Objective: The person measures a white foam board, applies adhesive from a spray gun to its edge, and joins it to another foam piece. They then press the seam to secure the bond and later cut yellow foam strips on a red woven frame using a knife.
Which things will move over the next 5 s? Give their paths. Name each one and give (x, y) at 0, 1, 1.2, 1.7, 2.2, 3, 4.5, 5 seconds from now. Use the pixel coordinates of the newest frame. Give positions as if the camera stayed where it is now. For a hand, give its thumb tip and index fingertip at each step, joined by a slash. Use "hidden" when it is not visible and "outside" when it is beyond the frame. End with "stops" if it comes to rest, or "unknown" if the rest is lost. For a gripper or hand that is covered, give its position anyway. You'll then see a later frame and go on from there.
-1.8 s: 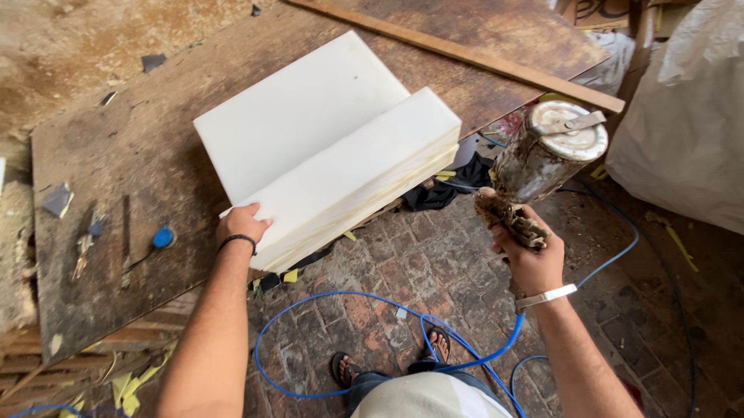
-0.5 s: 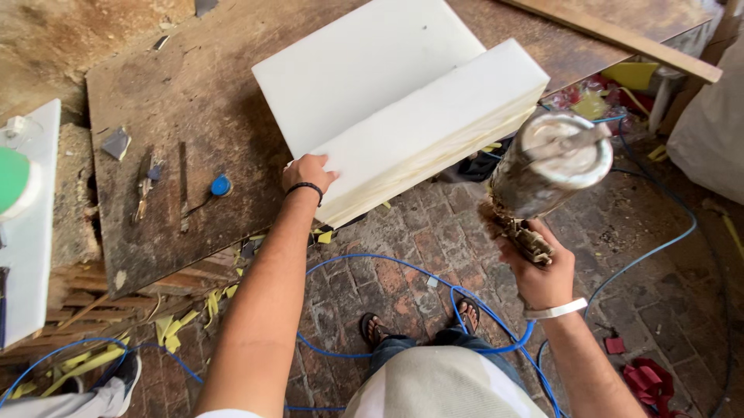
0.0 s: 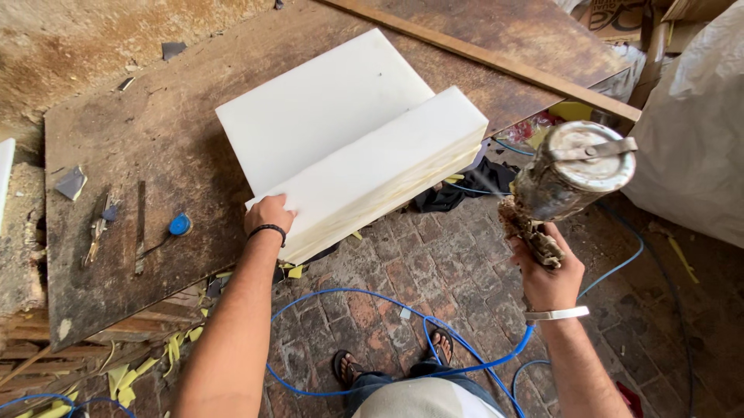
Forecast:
metal spray gun with canister: (564, 186) (453, 214) (474, 204) (595, 165) (571, 185) (109, 264) (56, 250) (9, 254)
left hand: (296, 212)/(283, 196) (301, 208)/(288, 194) (301, 207)/(289, 192) (301, 209)/(289, 192) (288, 214)/(289, 198) (174, 347)/(179, 319) (101, 295)/(103, 293) (134, 263)/(138, 254)
right hand: (515, 240)/(527, 221) (452, 282)/(449, 259) (459, 271)/(458, 252) (541, 228)/(548, 213) (527, 246)/(533, 230) (175, 313)/(186, 285) (105, 298)/(114, 280) (131, 290)/(145, 278)

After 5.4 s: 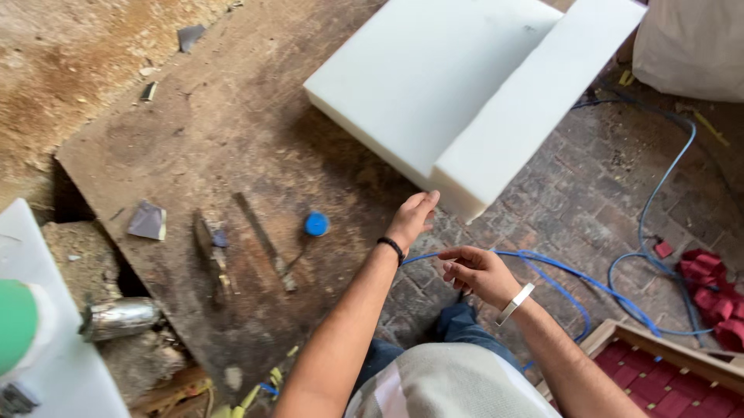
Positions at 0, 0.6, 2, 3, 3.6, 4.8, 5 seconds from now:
narrow white foam strip: (537, 99) (544, 95) (670, 100) (577, 158) (576, 160) (569, 156) (567, 155)
left hand: (431, 195)/(431, 196) (446, 145)/(430, 159) (598, 197)/(641, 174) (485, 228)/(456, 243) (482, 227)/(455, 244) stops
right hand: (449, 266)/(442, 259) (550, 221)/(537, 219) (708, 83)/(658, 103) (597, 156)/(575, 162) (600, 160)/(580, 168) (592, 155)/(579, 165) (587, 158)/(576, 167)

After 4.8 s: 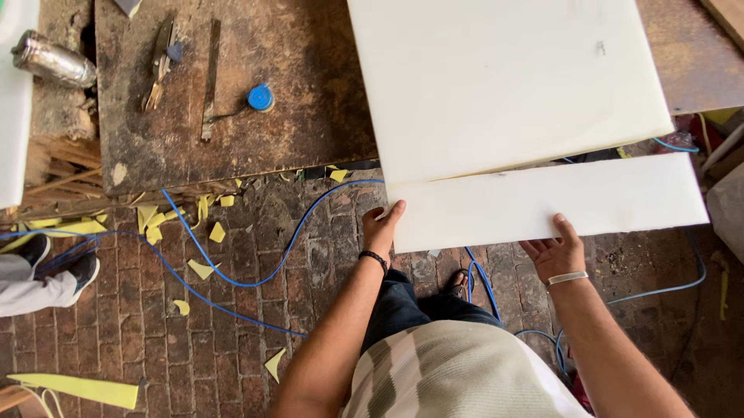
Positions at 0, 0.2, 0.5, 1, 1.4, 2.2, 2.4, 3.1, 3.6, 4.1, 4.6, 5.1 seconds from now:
narrow white foam strip: (544, 203) (544, 201) (545, 204) (535, 202) (534, 193) (544, 186) (547, 185) (549, 182) (567, 178) (547, 178) (514, 179) (527, 179)
large white foam board: (509, 72) (509, 72) (509, 72) (509, 72) (509, 72) (505, 43) (510, 42) (528, 28) (546, 21) (526, 21) (520, 38) (531, 22)
left hand: (403, 204)/(381, 210) (401, 206)/(380, 212) (397, 203)/(354, 198) (455, 173)/(427, 135) (530, 147)/(518, 111) (605, 116)/(585, 46) (605, 118)/(584, 48) (611, 101)/(607, 49) (620, 96)/(635, 52) (610, 95)/(624, 53) (591, 146)/(586, 116) (631, 92)/(627, 54)
right hand: (558, 216)/(550, 220) (553, 215)/(547, 220) (553, 217)/(544, 222) (556, 210)/(546, 212) (546, 204)/(533, 213) (646, 177)/(636, 178) (647, 174)/(635, 177) (645, 168)/(642, 164) (634, 169)/(638, 161) (632, 152)/(632, 156) (638, 140)/(639, 157) (653, 174)/(614, 172)

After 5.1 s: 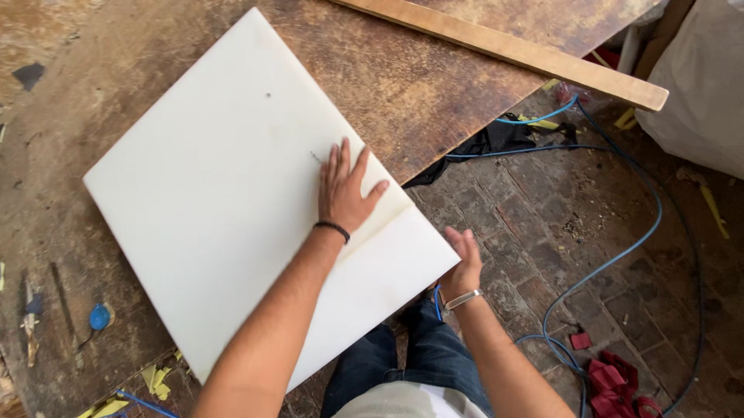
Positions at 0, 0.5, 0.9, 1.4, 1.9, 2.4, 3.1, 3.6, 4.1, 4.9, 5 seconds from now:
narrow white foam strip: (355, 290) (361, 293) (357, 292) (347, 316) (351, 311) (351, 311) (326, 326) (182, 386) outside outside outside
large white foam board: (246, 189) (249, 194) (252, 187) (266, 198) (265, 194) (265, 195) (255, 203) (159, 218) (4, 235) outside outside
left hand: (387, 184)/(368, 149) (396, 186)/(388, 169) (393, 184)/(382, 153) (368, 278)/(352, 242) (342, 304)/(321, 271) (306, 321)/(278, 287) (221, 335)/(208, 313) (173, 347)/(136, 319) (70, 298)/outside outside outside
right hand: (466, 233)/(446, 230) (454, 224)/(437, 224) (464, 245)/(447, 242) (412, 276)/(391, 268) (382, 297)/(361, 305) (356, 321)/(346, 330) (311, 373)/(310, 378) (302, 366)/(302, 382) outside/(252, 300) outside outside

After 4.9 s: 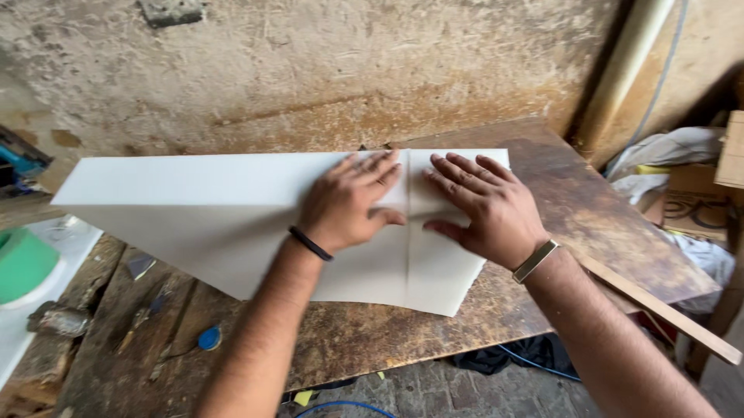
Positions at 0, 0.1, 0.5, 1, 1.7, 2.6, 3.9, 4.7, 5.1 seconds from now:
narrow white foam strip: (453, 226) (452, 221) (436, 218) (426, 214) (455, 209) (398, 336) stops
large white foam board: (262, 221) (259, 224) (262, 214) (258, 212) (286, 200) (410, 232) stops
left hand: (401, 217)/(396, 169) (404, 209)/(400, 176) (389, 196)/(388, 175) (398, 211)/(373, 138) (396, 179)/(380, 143) (384, 322)/(379, 292) (323, 305)/(326, 297) (314, 307)/(313, 299) (401, 324)/(400, 304)
right hand: (431, 226)/(433, 173) (423, 213)/(421, 172) (414, 203)/(409, 172) (401, 200)/(407, 159) (442, 247)/(471, 225) (406, 341)/(412, 333) (335, 311)/(337, 298) (331, 311)/(334, 304) (411, 322)/(416, 306)

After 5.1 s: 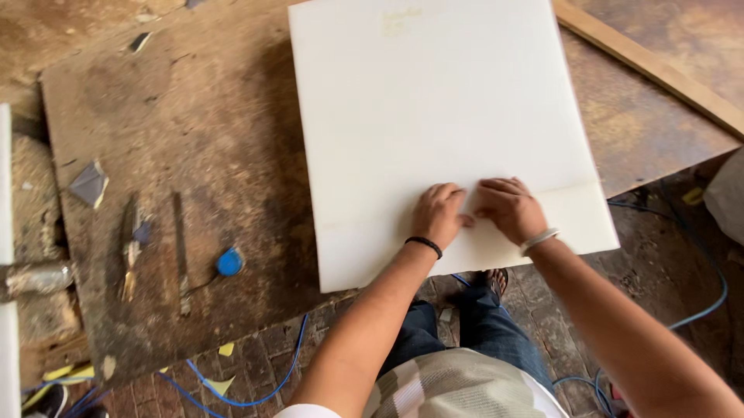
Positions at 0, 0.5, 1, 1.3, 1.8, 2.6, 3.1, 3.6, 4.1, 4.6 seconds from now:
narrow white foam strip: (467, 238) (467, 238) (467, 238) (467, 238) (467, 238) (513, 234) (450, 202) (276, 111) (273, 215) (297, 200)
large white foam board: (439, 99) (439, 99) (439, 99) (439, 99) (439, 99) (477, 87) (447, 36) (594, 29) (524, 95) (462, 150)
left hand: (469, 217)/(461, 194) (508, 218)/(498, 187) (540, 206)/(528, 175) (576, 205)/(561, 165) (571, 203)/(551, 170) (373, 233)/(370, 241) (337, 169)/(323, 158) (266, 143)/(241, 60) (332, 246)/(336, 218) (349, 318)/(344, 277)
right hand: (479, 210)/(481, 191) (524, 209)/(525, 189) (588, 185)/(584, 167) (602, 191)/(601, 166) (615, 177)/(615, 157) (476, 214)/(481, 181) (430, 163)/(449, 128) (394, 166)/(421, 4) (416, 239)/(364, 213) (404, 308)/(382, 274)

